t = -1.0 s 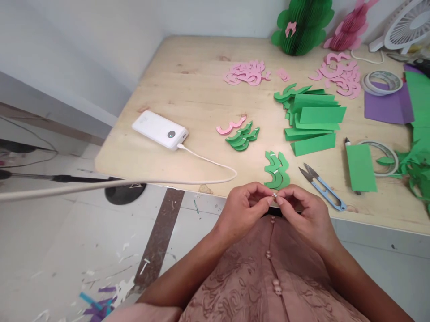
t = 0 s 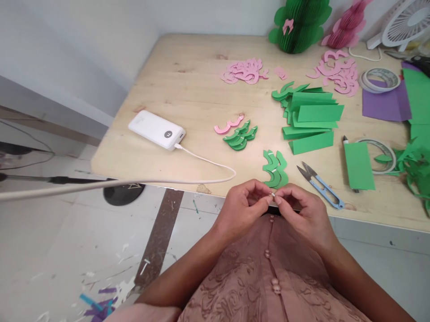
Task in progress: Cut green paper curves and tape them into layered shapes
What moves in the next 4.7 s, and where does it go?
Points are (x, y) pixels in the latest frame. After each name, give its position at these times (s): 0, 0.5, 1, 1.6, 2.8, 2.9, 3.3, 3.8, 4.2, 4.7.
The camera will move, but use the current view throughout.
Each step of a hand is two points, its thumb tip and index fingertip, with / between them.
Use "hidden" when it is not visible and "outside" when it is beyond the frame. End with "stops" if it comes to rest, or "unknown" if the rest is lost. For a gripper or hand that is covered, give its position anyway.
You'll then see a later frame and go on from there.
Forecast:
left hand: (276, 199)/(272, 196) (273, 197)/(268, 179) (269, 196)/(268, 179) (266, 197)/(265, 185) stops
right hand: (277, 199)/(273, 203) (277, 199)/(274, 203) (276, 199)/(273, 203) (276, 198)/(270, 199) (281, 198)/(279, 191) (280, 198)/(279, 190) (278, 197)/(277, 187) stops

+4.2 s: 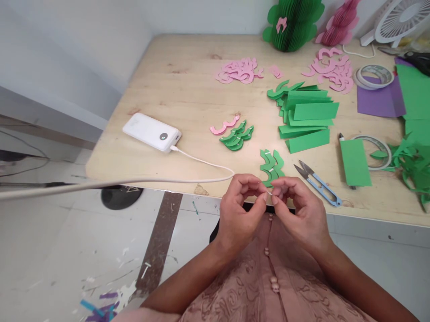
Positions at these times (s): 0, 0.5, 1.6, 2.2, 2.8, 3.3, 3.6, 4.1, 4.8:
small white tape strip: (269, 192) (270, 192) (271, 191) (274, 192) (280, 191) (276, 189) (276, 188) (273, 188) (268, 185)
left hand: (267, 195)/(259, 186) (266, 196)/(260, 186) (263, 199)/(272, 193) (262, 197)/(262, 196) (251, 200)/(252, 207) (244, 196)/(250, 199) (248, 193)/(252, 196) (252, 192)/(258, 190) (258, 187)/(265, 180)
right hand: (274, 197)/(272, 187) (274, 197)/(273, 186) (275, 195)/(273, 186) (278, 195)/(277, 186) (283, 194)/(282, 185) (279, 191)/(278, 183) (278, 189)/(277, 182) (277, 191)/(274, 180) (274, 189)/(267, 179)

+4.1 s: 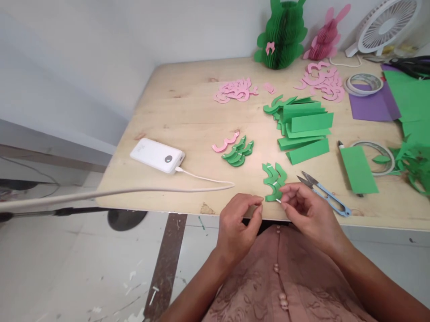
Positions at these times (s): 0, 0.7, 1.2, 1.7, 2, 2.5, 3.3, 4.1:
small white tape strip: (279, 201) (273, 199) (272, 200) stops
left hand: (258, 208)/(264, 205) (263, 202)/(270, 195) (264, 199)/(267, 203) (261, 203)/(267, 202) (263, 214)/(267, 212) (269, 218)/(271, 215) stops
right hand: (283, 204)/(279, 193) (279, 203)/(271, 193) (279, 203)/(272, 192) (279, 202)/(271, 192) (279, 202)/(271, 192) (280, 202)/(270, 192) (277, 200)/(267, 191) (277, 199)/(267, 191)

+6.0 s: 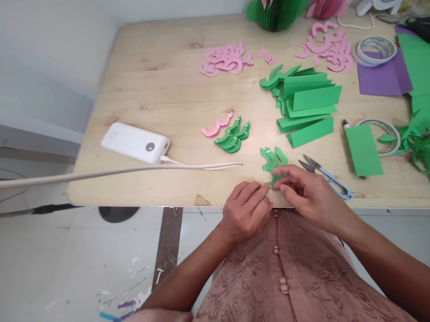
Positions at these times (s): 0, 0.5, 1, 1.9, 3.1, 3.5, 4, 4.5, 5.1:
left hand: (268, 204)/(269, 205) (269, 204)/(269, 206) (269, 205)/(271, 206) (267, 189)/(268, 184) (265, 186)/(267, 184) stops
right hand: (282, 187)/(271, 176) (295, 195)/(285, 182) (289, 205)/(276, 198) (281, 187)/(274, 184) (274, 186)/(274, 185) (274, 186)/(274, 185) (275, 184)/(274, 184) (274, 184)/(273, 184) (277, 186)/(274, 188)

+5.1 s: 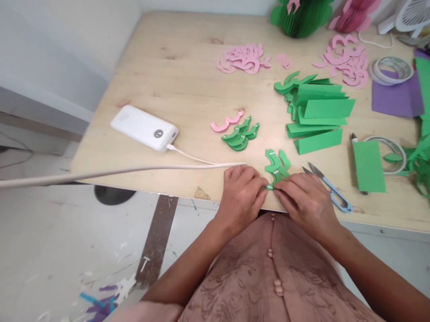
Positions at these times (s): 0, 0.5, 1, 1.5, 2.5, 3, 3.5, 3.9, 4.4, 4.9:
left hand: (265, 188)/(268, 187) (266, 189)/(268, 187) (265, 188)/(268, 187) (266, 188)/(268, 187) (265, 189)/(268, 186) (260, 198)/(269, 189) stops
right hand: (278, 190)/(275, 191) (278, 187)/(275, 193) (277, 187)/(274, 192) (276, 187)/(274, 193) (279, 189)/(274, 186) (286, 199)/(277, 195) stops

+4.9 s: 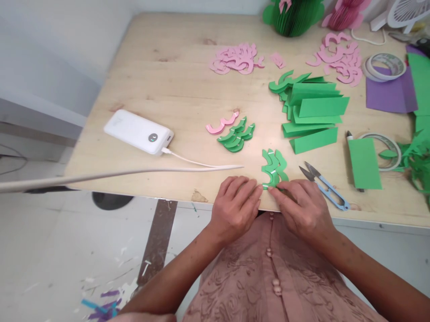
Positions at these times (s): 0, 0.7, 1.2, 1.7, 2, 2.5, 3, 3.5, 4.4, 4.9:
left hand: (256, 200)/(264, 191) (256, 199)/(265, 191) (260, 202)/(266, 190) (259, 202)/(268, 187) (259, 202)/(267, 189) (250, 208)/(250, 209) (252, 212)/(249, 208) (253, 218)/(254, 219) (260, 229)/(262, 231) (264, 216)/(261, 215)
right hand: (280, 199)/(269, 192) (281, 199)/(268, 191) (279, 199)/(269, 191) (280, 199)/(269, 191) (280, 198)/(270, 191) (280, 199)/(274, 195) (285, 200)/(277, 194) (289, 201)/(280, 196) (288, 200)/(280, 193) (289, 199)/(283, 194)

